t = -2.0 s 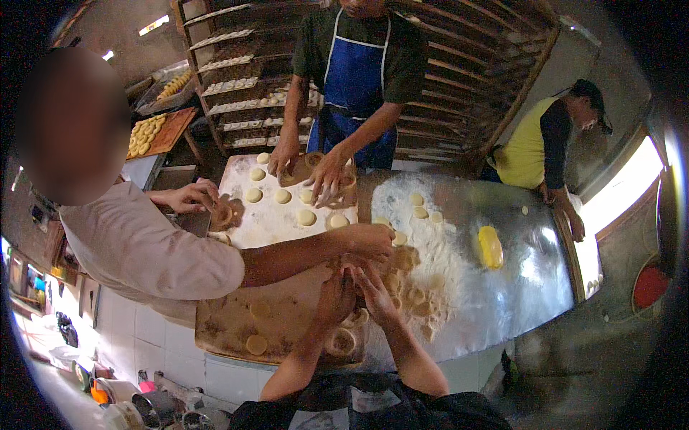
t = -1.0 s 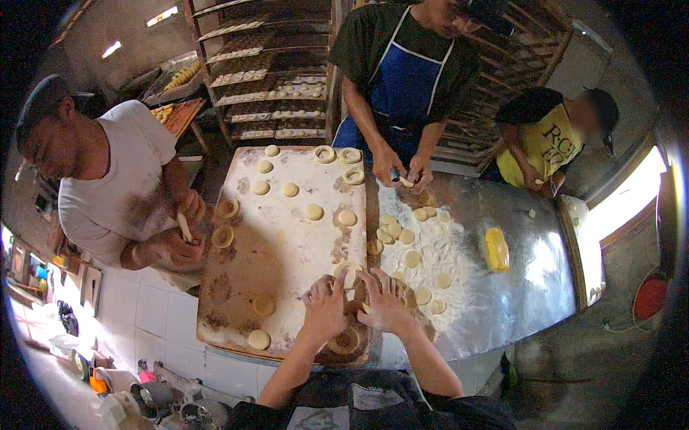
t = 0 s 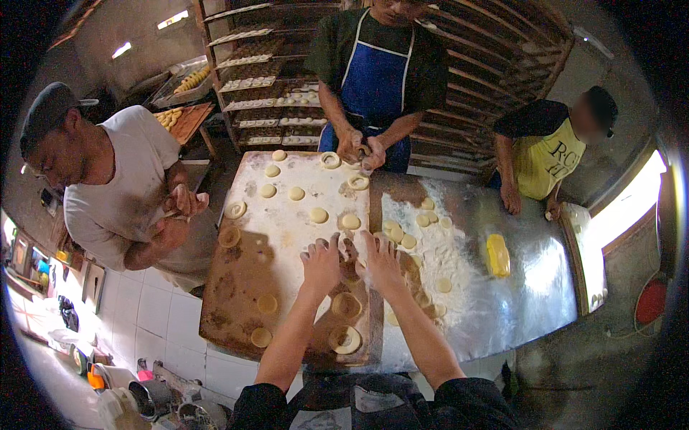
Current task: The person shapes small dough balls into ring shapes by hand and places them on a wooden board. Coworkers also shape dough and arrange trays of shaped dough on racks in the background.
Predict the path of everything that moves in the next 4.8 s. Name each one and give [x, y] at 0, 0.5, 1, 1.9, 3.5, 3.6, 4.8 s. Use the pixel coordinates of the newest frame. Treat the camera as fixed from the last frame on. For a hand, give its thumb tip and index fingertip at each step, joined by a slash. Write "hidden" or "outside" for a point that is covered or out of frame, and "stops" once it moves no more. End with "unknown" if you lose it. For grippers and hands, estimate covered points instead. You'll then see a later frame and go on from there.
dough piece shaped into a ring: [351, 252] [351, 265] stops
dough piece shaped into a ring: [422, 298] [422, 298] [422, 298] [428, 307] [363, 358] [357, 358] [306, 332]
left hand: [333, 262]/[334, 235] [334, 299]/[335, 264] [341, 299]/[335, 267] [423, 312]/[413, 307] [356, 346]/[357, 340] [352, 345]/[354, 340] [301, 338]/[282, 313]
right hand: [358, 266]/[368, 232] [356, 308]/[364, 269] [373, 303]/[387, 274] [424, 314]/[424, 300] [365, 345]/[357, 322] [355, 349]/[351, 324] [316, 338]/[317, 299]

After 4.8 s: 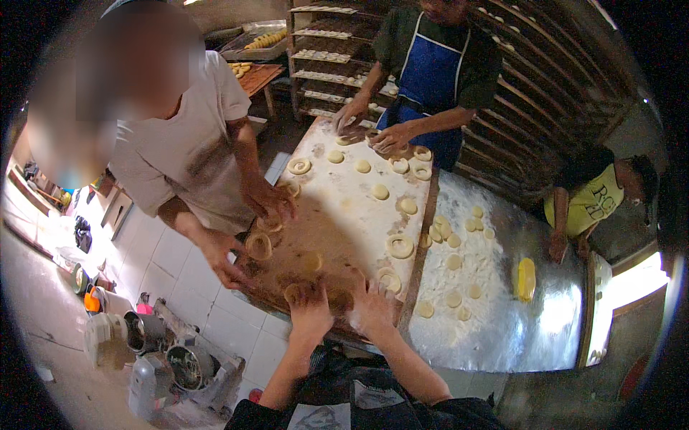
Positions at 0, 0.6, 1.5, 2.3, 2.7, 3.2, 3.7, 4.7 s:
dough piece shaped into a ring: [425, 310] [421, 305] [466, 331] [391, 286] [383, 282] [354, 265] stops
left hand: [328, 307]/[318, 277] [415, 315]/[418, 305] [455, 329]/[454, 312] [391, 284]/[392, 280] [369, 268]/[369, 264] [341, 255]/[328, 233] [338, 265]/[329, 243] [480, 316]/[475, 314]
right hand: [345, 310]/[357, 271] [422, 313]/[423, 301] [474, 316]/[462, 303] [395, 290]/[395, 263] [392, 264]/[383, 248] [365, 266]/[384, 229] [433, 291]/[440, 275] [478, 322]/[484, 297]

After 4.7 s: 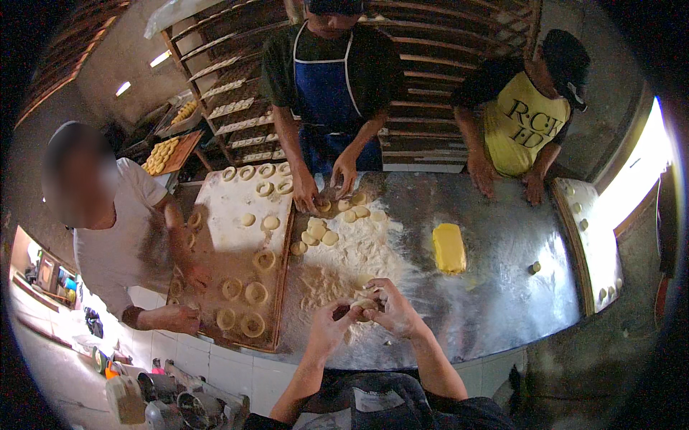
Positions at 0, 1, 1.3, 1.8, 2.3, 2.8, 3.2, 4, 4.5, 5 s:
dough piece shaped into a ring: [364, 305] [335, 314] [292, 301] [251, 260] hidden hidden hidden [234, 262] stops
dough piece shaped into a ring: hidden hidden hidden hidden hidden [354, 310] [359, 310] [351, 320] [289, 314] [220, 309]
left hand: [360, 309]/[361, 307] [331, 311]/[329, 300] [287, 296]/[293, 294] [261, 273]/[259, 265] [253, 250]/[248, 242] [243, 277]/[235, 268] [317, 314]/[313, 304] [344, 318]/[340, 302] [269, 301]/[273, 299] [214, 302]/[216, 300]
right hand: [364, 315]/[368, 286] [333, 305]/[329, 286] [299, 292]/[294, 277] [256, 253]/[255, 244] [262, 253]/[262, 237] [355, 316]/[360, 305] [358, 314]/[362, 300] [364, 299]/[353, 290] [300, 289]/[281, 282] [217, 311]/[217, 292]

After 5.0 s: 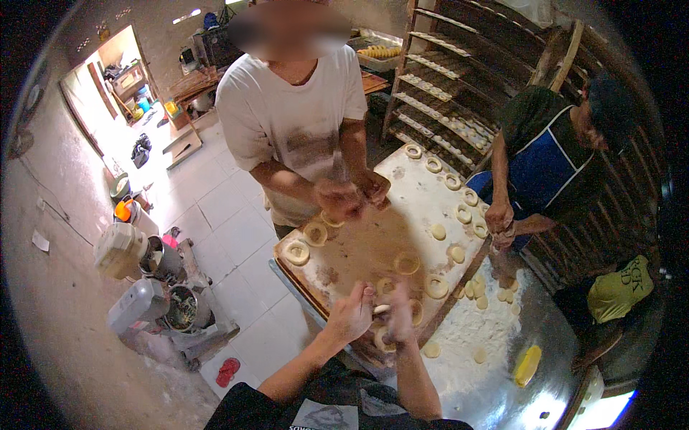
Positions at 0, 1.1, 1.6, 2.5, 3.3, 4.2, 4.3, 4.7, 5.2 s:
dough piece shaped into a ring: [381, 310] [341, 292] stops
dough piece shaped into a ring: [480, 354] [480, 354] [480, 354] [493, 342] [503, 386] [454, 343] [457, 325] [465, 267] [457, 256]
left hand: [370, 293]/[368, 289] [332, 303]/[325, 274] [336, 297]/[322, 275] [455, 355]/[456, 351] [489, 378]/[498, 365] [444, 319]/[440, 313] [443, 304]/[439, 297] [466, 266]/[460, 259] [443, 263]/[448, 239]
right hand: [365, 303]/[368, 278] [342, 298]/[365, 263] [440, 295]/[449, 286] [482, 342]/[489, 339] [499, 372]/[497, 354] [460, 323]/[447, 307] [462, 310]/[447, 296] [469, 265]/[464, 257] [450, 267]/[475, 256]

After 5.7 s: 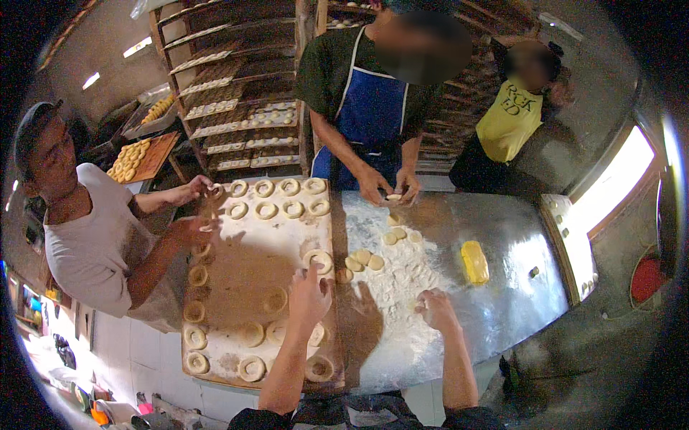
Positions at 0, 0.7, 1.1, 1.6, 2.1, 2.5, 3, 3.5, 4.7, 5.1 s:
dough piece shaped into a ring: [422, 306] [435, 318] [443, 318] [418, 330] [356, 306] [297, 263] [288, 257] [282, 266] stops
left hand: [326, 286]/[320, 268] [433, 324]/[425, 315] [426, 324]/[422, 301] [392, 313]/[386, 307] [335, 287]/[334, 285] [296, 252]/[296, 251] [282, 262]/[269, 245] [283, 270]/[266, 251] [420, 327]/[417, 316] [416, 322]/[417, 317]
right hand: [419, 308]/[424, 297] [420, 315]/[428, 292] [442, 313]/[430, 300] [424, 306]/[396, 298] [367, 277]/[339, 269] [300, 255]/[295, 244] [294, 260]/[298, 227] [312, 307]/[306, 298] [425, 310]/[430, 286] [430, 309]/[414, 303]

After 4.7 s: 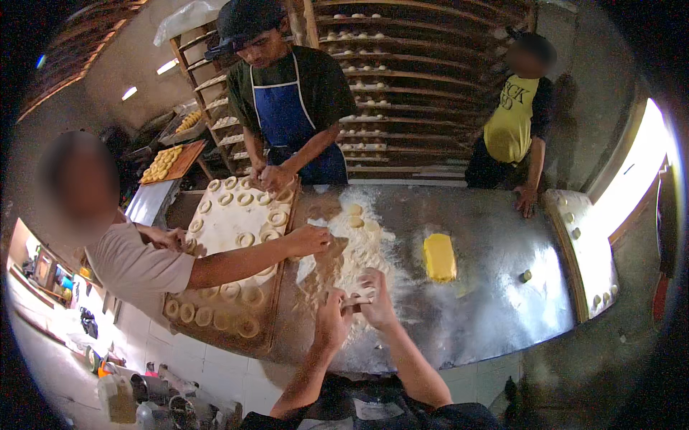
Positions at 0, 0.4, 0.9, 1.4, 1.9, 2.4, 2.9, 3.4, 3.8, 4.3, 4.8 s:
dough piece shaped into a ring: [354, 302] [346, 307] [281, 305] [203, 285] [194, 277] [201, 287] [191, 285] [191, 285] [191, 285] hidden hidden
dough piece shaped into a ring: hidden hidden hidden [318, 270] [318, 270] [318, 270] [318, 270] [316, 280] [337, 290] [342, 306] [336, 303]
left hand: [349, 307]/[344, 293] [337, 298]/[343, 294] [284, 290]/[286, 290] [206, 279]/[209, 280] [198, 272]/[195, 268] [208, 297]/[198, 288] [201, 295]/[195, 288] [298, 281]/[296, 276] [339, 300]/[331, 289] [337, 299]/[329, 288] [336, 297]/[334, 292]
right hand: [361, 292]/[369, 268] [357, 289]/[350, 283] [307, 284]/[294, 276] [225, 269]/[222, 268] [202, 269]/[208, 270] [214, 290]/[214, 260] [247, 270]/[248, 257] [318, 279]/[324, 269] [340, 284]/[345, 259] [349, 296]/[350, 279] [340, 285]/[333, 278]

